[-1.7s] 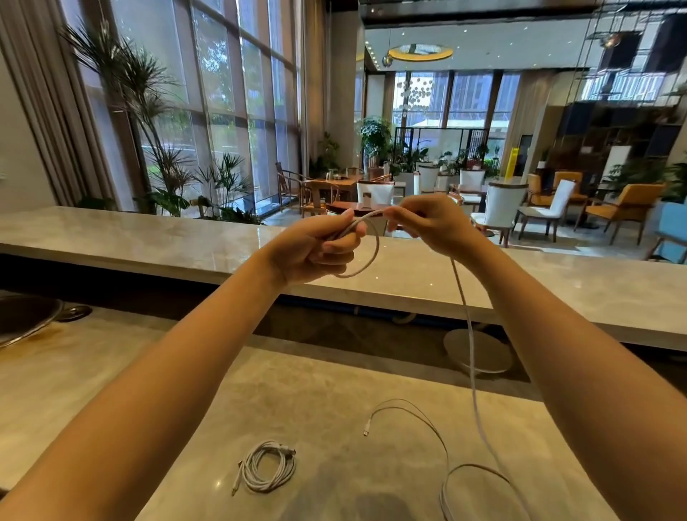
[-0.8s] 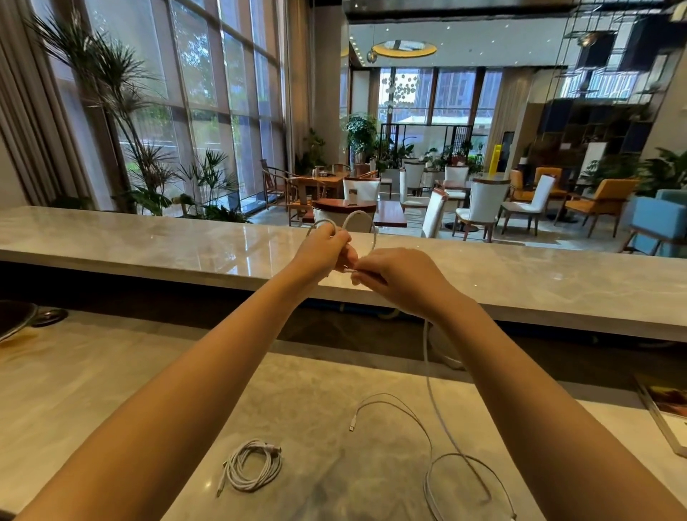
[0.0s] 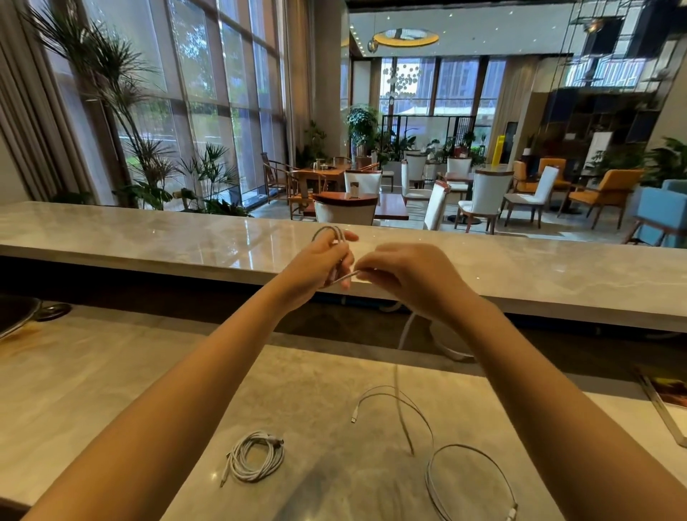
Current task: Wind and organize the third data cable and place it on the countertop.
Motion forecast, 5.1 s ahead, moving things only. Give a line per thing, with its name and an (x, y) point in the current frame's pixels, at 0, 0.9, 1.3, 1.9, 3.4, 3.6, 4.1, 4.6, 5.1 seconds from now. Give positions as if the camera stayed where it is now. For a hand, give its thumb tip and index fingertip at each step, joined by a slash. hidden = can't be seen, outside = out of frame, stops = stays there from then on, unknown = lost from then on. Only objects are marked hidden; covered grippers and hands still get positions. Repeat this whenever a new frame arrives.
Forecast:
white data cable: (337, 252) (371, 294) (356, 284) (320, 261) (363, 313) (361, 313) (348, 315) (347, 312) (356, 310)
left hand: (346, 242)/(358, 240) (347, 271)/(366, 282) (331, 265)/(338, 271) (304, 242)/(316, 250) (348, 285)/(354, 304) (346, 285)/(351, 304) (331, 284)/(338, 302) (322, 285)/(338, 294) (336, 300)/(345, 307)
right hand: (357, 272)/(352, 267) (375, 262)/(369, 283) (387, 276)/(375, 287) (343, 336)/(347, 337) (368, 307)/(359, 307) (366, 304)/(356, 303) (361, 315)/(354, 313) (369, 340)/(369, 345) (365, 320)/(358, 318)

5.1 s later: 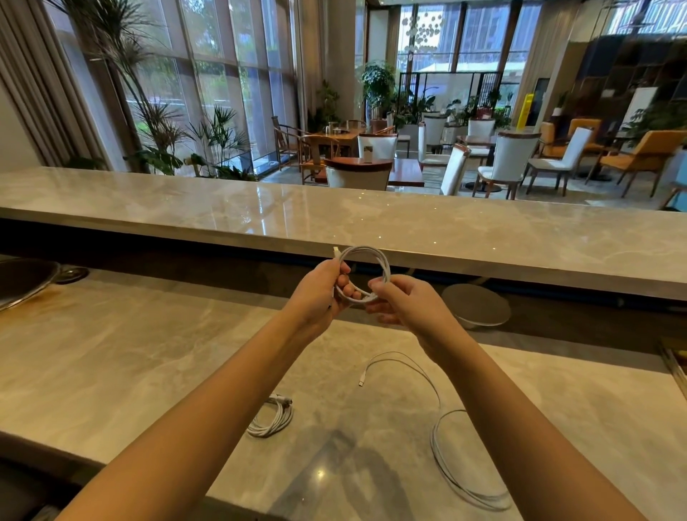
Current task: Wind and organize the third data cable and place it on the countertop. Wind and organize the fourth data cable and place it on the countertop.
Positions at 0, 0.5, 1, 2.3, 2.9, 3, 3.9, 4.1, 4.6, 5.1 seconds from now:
white data cable: (363, 274) (371, 281) (369, 294) (326, 320) (251, 397) (250, 398) (279, 394) stops
white data cable: (439, 421) (439, 421) (439, 421) (439, 421) (439, 421) (439, 421) (439, 421) (439, 421) (460, 389) (483, 355)
left hand: (343, 264)/(352, 271) (343, 263)/(349, 261) (344, 280)/(363, 285) (313, 301)/(329, 313) (247, 398)/(243, 392) (247, 400)/(243, 396) (343, 363)/(337, 339) (381, 379)/(373, 349) (366, 371)/(371, 365) (426, 307)/(439, 309)
right hand: (373, 285)/(365, 283) (375, 295)/(371, 284) (374, 296)/(365, 303) (350, 303)/(340, 302) (278, 393)/(280, 391) (278, 395)/(277, 393) (377, 375)/(385, 362) (416, 400)/(434, 374) (447, 401)/(440, 396) (474, 351)/(458, 345)

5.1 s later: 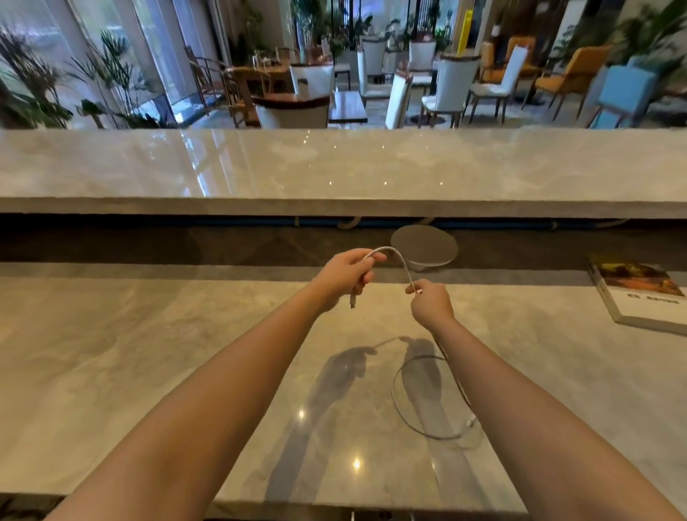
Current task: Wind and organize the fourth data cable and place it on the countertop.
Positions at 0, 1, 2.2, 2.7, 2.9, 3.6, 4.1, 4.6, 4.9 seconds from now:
white data cable: (424, 333) (290, 277) (299, 177) (201, 171) (239, 213) (226, 163) (221, 222) (244, 259) (204, 214)
left hand: (371, 259)/(385, 260) (292, 118)/(307, 102) (203, 46)/(217, 39) (286, 177)/(287, 184) (286, 185)/(296, 214) (222, 113)/(245, 128) (287, 215)/(282, 225) (268, 205)/(270, 226) (207, 169)/(215, 182)
right hand: (423, 297)/(408, 292) (287, 188)/(288, 193) (354, 215)/(333, 237) (283, 202)/(274, 195) (315, 177)/(309, 167) (320, 255)/(322, 264) (291, 247)/(292, 243) (331, 203)/(326, 200) (316, 243)/(308, 255)

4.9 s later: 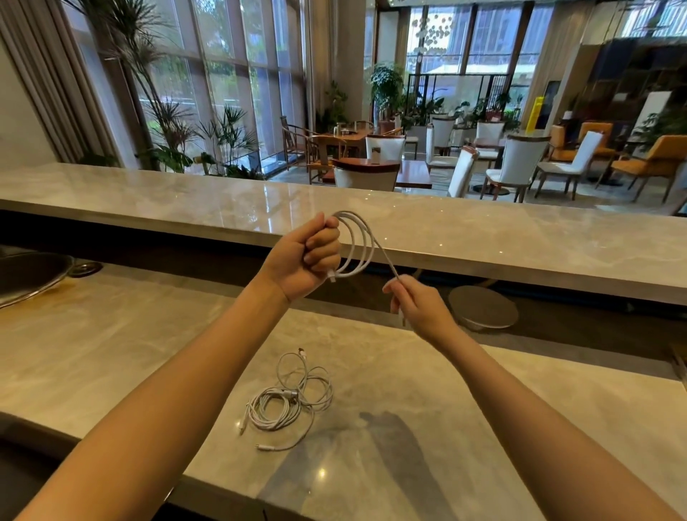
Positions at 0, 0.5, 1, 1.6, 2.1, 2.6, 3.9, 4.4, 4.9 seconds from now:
white data cable: (352, 245) (347, 253) (366, 264) (375, 280) (374, 294) (379, 306) (364, 306) (367, 320) (346, 309)
left hand: (330, 217)/(337, 226) (323, 225)/(334, 239) (335, 248)/(345, 258) (344, 260)/(364, 267) (343, 259)/(370, 278) (351, 276)/(378, 288) (351, 273)/(369, 296) (359, 280)/(368, 298) (332, 272)/(345, 291)
right hand: (392, 283)/(383, 292) (347, 299)/(344, 317) (390, 265)/(362, 277) (388, 263)/(379, 289) (397, 250)/(391, 251) (394, 234)/(393, 223) (376, 278)/(373, 284) (365, 276)/(368, 263) (376, 323)/(372, 316)

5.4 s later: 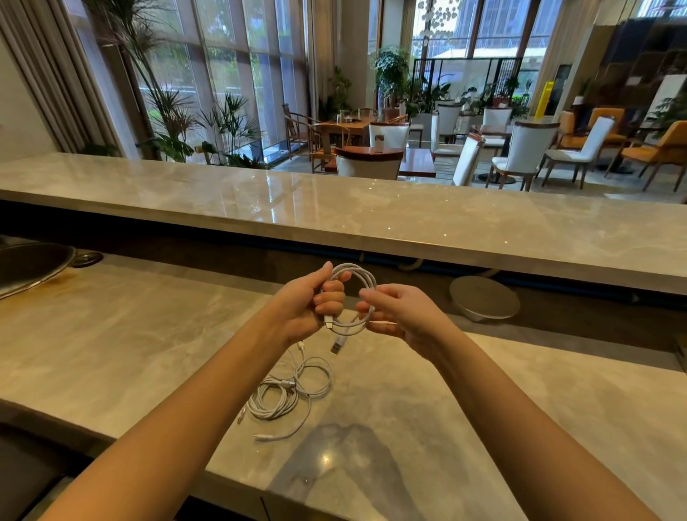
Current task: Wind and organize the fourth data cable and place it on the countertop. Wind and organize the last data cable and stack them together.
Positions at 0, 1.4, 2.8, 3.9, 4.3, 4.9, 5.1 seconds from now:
white data cable: (310, 378) (310, 378) (310, 378) (311, 370) (310, 293) (319, 290) (326, 285)
white data cable: (350, 299) (352, 300) (303, 332) (261, 392) (269, 396) stops
left hand: (332, 264)/(350, 276) (335, 287)/(345, 287) (284, 324)/(290, 321) (239, 390)/(232, 385) (293, 303)/(293, 300) (307, 293)/(308, 293) (298, 279)/(306, 279)
right hand: (359, 294)/(354, 298) (360, 289)/(351, 291) (304, 354)/(308, 348) (337, 366)/(332, 373) (340, 294)/(336, 294) (340, 280)/(326, 285) (350, 268)/(340, 274)

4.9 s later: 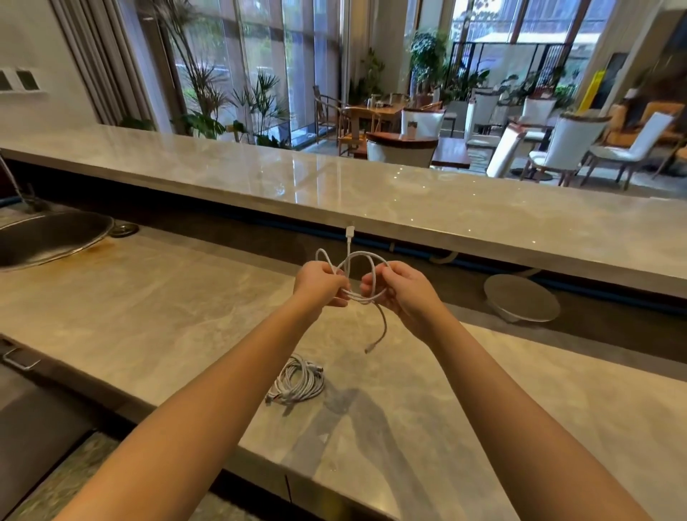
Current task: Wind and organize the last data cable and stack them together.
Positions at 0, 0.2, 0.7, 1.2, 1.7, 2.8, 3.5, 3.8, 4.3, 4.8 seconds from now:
white data cable: (359, 277) (367, 273) (364, 274) (343, 274) (346, 301) (389, 329) (426, 300) (427, 326) (426, 322) (461, 320)
left hand: (345, 279)/(346, 279) (338, 264)/(346, 265) (336, 261)/(348, 255) (305, 279)/(306, 263) (297, 312)/(300, 295) (359, 279)/(367, 297) (367, 277)/(374, 296) (373, 278)/(382, 291) (422, 272)/(437, 278) (408, 235)/(442, 231)
right hand: (382, 268)/(367, 273) (394, 257)/(383, 262) (397, 255)/(388, 258) (402, 243)/(389, 247) (417, 240)/(404, 239) (416, 341)/(386, 302) (459, 256)/(453, 258) (500, 238)/(493, 238) (453, 285)/(463, 245) (456, 248)/(448, 273)

